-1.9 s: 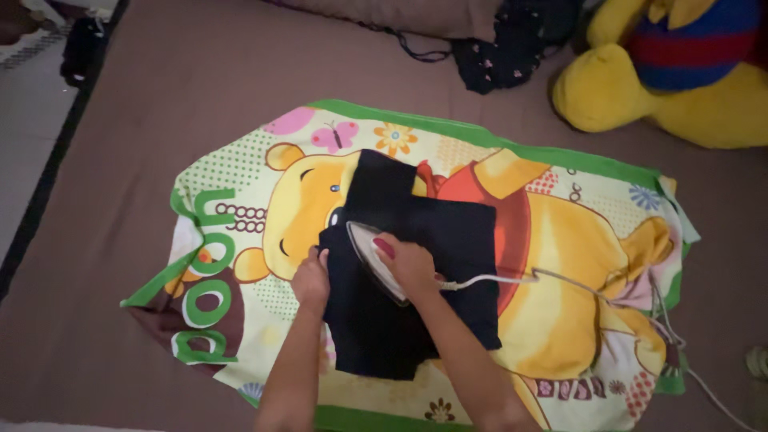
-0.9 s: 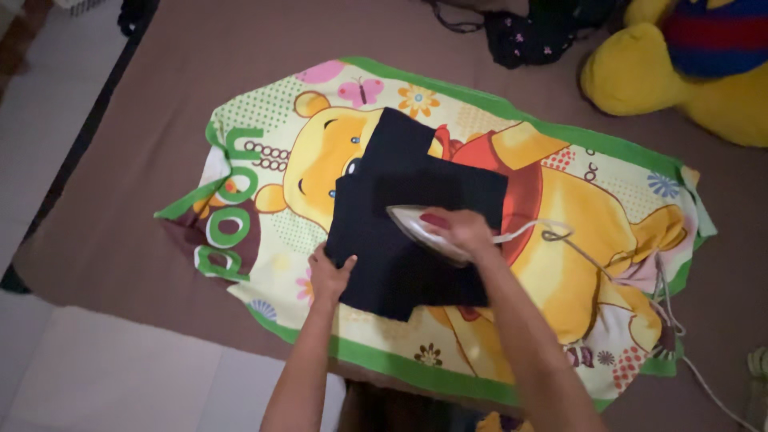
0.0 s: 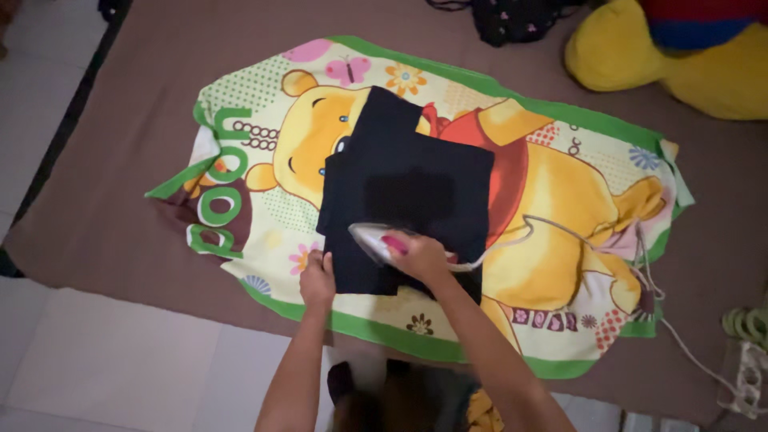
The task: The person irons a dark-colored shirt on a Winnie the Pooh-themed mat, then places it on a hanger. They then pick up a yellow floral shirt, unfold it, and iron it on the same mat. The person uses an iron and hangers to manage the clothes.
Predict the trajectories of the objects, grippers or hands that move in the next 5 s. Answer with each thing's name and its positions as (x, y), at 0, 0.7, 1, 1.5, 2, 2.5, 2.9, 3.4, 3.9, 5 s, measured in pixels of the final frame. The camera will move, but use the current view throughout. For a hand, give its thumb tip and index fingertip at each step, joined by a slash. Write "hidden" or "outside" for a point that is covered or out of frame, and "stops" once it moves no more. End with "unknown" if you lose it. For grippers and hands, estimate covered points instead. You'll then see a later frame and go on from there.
white and maroon iron: (386, 246) (540, 224) (516, 251) stops
dark navy collared shirt: (402, 204) (405, 212) (412, 206) (425, 202) (537, 333) (713, 398) outside outside outside outside
left hand: (329, 253)/(322, 257) (356, 239)/(346, 241) (376, 232)/(369, 235) (403, 230)/(408, 229) (479, 266)/(477, 254) outside outside outside outside outside
right hand: (392, 249)/(391, 234) (522, 239)/(516, 215) (485, 259)/(487, 234) (445, 250)/(443, 218) (688, 321)/(672, 288) outside outside outside outside outside

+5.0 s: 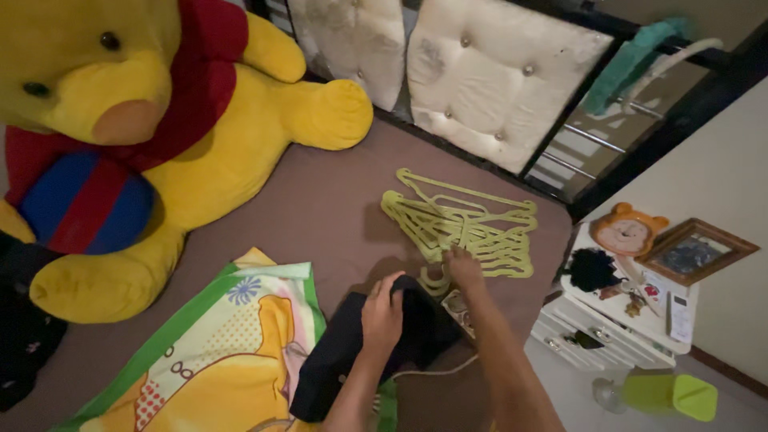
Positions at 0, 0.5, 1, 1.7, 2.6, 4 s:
dark navy collared shirt: (390, 336) (383, 337) (372, 360) outside outside hidden
light green plastic hanger: (462, 204) (459, 218) (412, 180) hidden hidden hidden
left hand: (397, 290)/(399, 272) (393, 293)/(391, 273) (360, 293)/(356, 278) outside unknown
right hand: (444, 258)/(447, 249) (453, 263)/(448, 247) (514, 205)/(506, 193) unknown

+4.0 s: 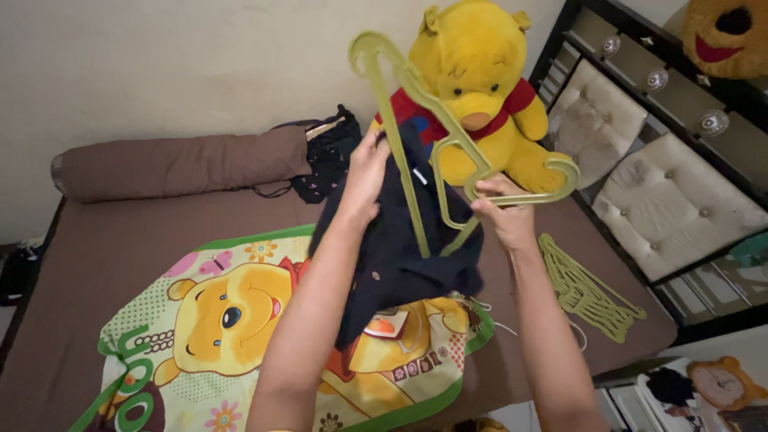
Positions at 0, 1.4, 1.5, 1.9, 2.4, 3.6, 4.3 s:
dark navy collared shirt: (396, 246) (423, 233) (423, 233) (431, 241) (453, 254) (440, 241) (402, 241)
light green plastic hanger: (442, 156) (464, 192) (465, 194) (455, 201) (469, 181) (469, 180) (441, 161)
left hand: (390, 139)/(397, 128) (368, 160)/(374, 164) (368, 161)/(373, 167) (375, 173)/(373, 151) (426, 220)/(423, 197) (390, 184)/(384, 176) (384, 180)/(367, 168)
right hand: (472, 205)/(479, 190) (506, 213)/(509, 205) (504, 216)/(508, 207) (495, 220)/(494, 210) (488, 174)/(484, 179) (489, 165)/(483, 163) (422, 223)/(434, 199)

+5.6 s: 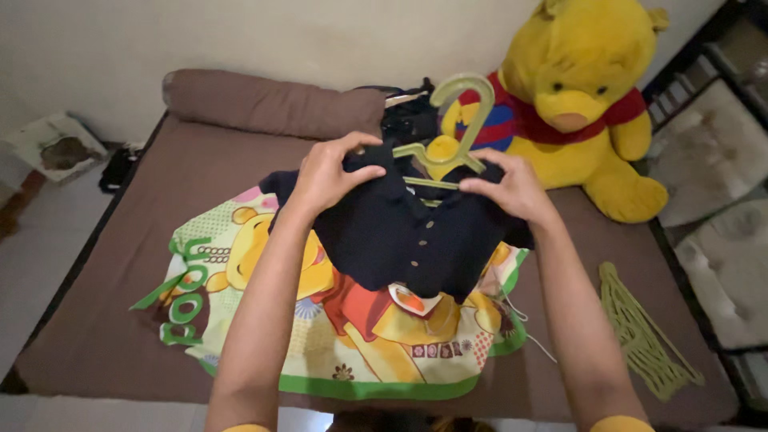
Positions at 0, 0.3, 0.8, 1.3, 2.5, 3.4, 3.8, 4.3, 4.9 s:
dark navy collared shirt: (408, 234) (376, 234) (318, 273) (241, 279) (230, 232) (174, 226) (155, 221) (122, 186) (28, 80)
light green plastic hanger: (442, 162) (402, 189) (323, 209) (222, 216) (174, 170) (106, 162) (101, 148) (96, 124) (87, 67)
left hand: (382, 173)/(374, 142) (339, 197)/(337, 166) (250, 225)/(241, 200) (136, 254)/(123, 230) (78, 230)/(71, 232) (116, 240)/(101, 222) (93, 194)/(67, 171) (84, 159)/(47, 134) (32, 92)/(5, 67)
right hand: (463, 188)/(468, 163) (431, 172)/(415, 173) (361, 186)/(365, 181) (246, 219)/(252, 206) (152, 132)/(153, 130) (97, 125)/(112, 131) (93, 110)/(101, 113) (94, 79)/(100, 85) (115, 60)/(114, 63)

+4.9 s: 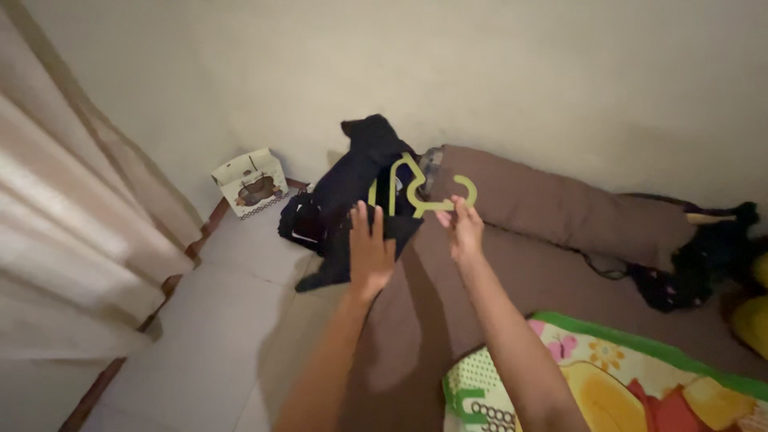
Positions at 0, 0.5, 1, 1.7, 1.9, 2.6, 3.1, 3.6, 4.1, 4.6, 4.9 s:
dark navy collared shirt: (358, 198) (390, 224) (386, 241) (382, 246) (382, 246) (382, 246) (382, 246) (382, 246) hidden hidden hidden
light green plastic hanger: (418, 194) (431, 235) (433, 250) (424, 252) (424, 252) (424, 252) (424, 252) (424, 252) (424, 252) hidden hidden
left hand: (390, 239)/(376, 209) (401, 271)/(391, 245) (411, 289)/(403, 259) (423, 289)/(414, 257) (423, 298)/(421, 261) (491, 426)/(512, 368) outside outside outside outside outside
right hand: (460, 200)/(451, 198) (461, 242)/(455, 241) (463, 264)/(460, 263) (427, 280)/(444, 262) (428, 287)/(440, 264) (494, 411)/(510, 374) outside outside outside outside outside

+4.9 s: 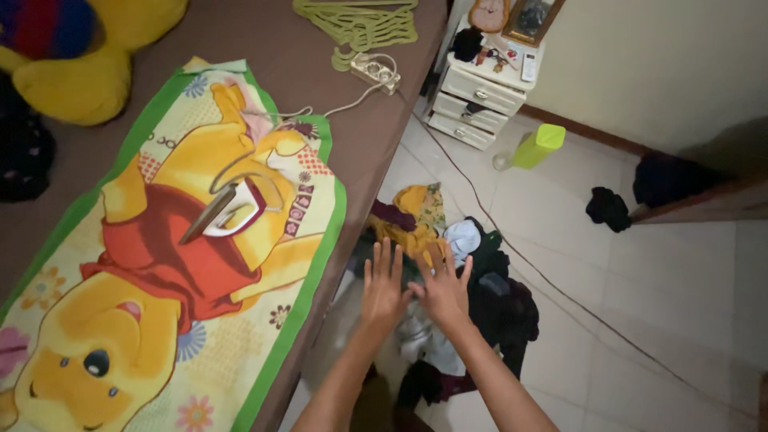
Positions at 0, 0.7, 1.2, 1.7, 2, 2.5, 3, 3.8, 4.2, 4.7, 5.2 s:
yellow floral shirt: (415, 220) (415, 220) (415, 220) (419, 208) (419, 210) (433, 231) (429, 239) (420, 236) (417, 221) (436, 219) (412, 239)
maroon garment: (394, 216) (394, 216) (394, 216) (394, 216) (402, 202) (418, 211) (420, 209) (440, 200) (463, 186) (472, 179) (486, 195)
light green plastic hanger: hidden hidden hidden hidden hidden (402, 192) (416, 171) (437, 172) (450, 173) (463, 172) (469, 207)
left hand: (411, 290)/(396, 245) (420, 243)/(408, 215) (423, 251)/(411, 229) (426, 239)/(412, 235) (429, 235)/(424, 225) (423, 238)/(426, 227) (437, 207)/(445, 200) (435, 205)/(436, 206) (430, 204)/(416, 182) (429, 202)/(430, 196) (431, 214)/(430, 212)
right hand: (411, 286)/(418, 252) (438, 246)/(442, 227) (435, 257)/(438, 245) (438, 237)/(434, 238) (443, 236)/(431, 243) (455, 204)/(453, 208) (421, 205)/(422, 199) (433, 184)/(441, 173) (465, 161)/(459, 166) (484, 166)/(486, 158) (509, 164)/(510, 161)

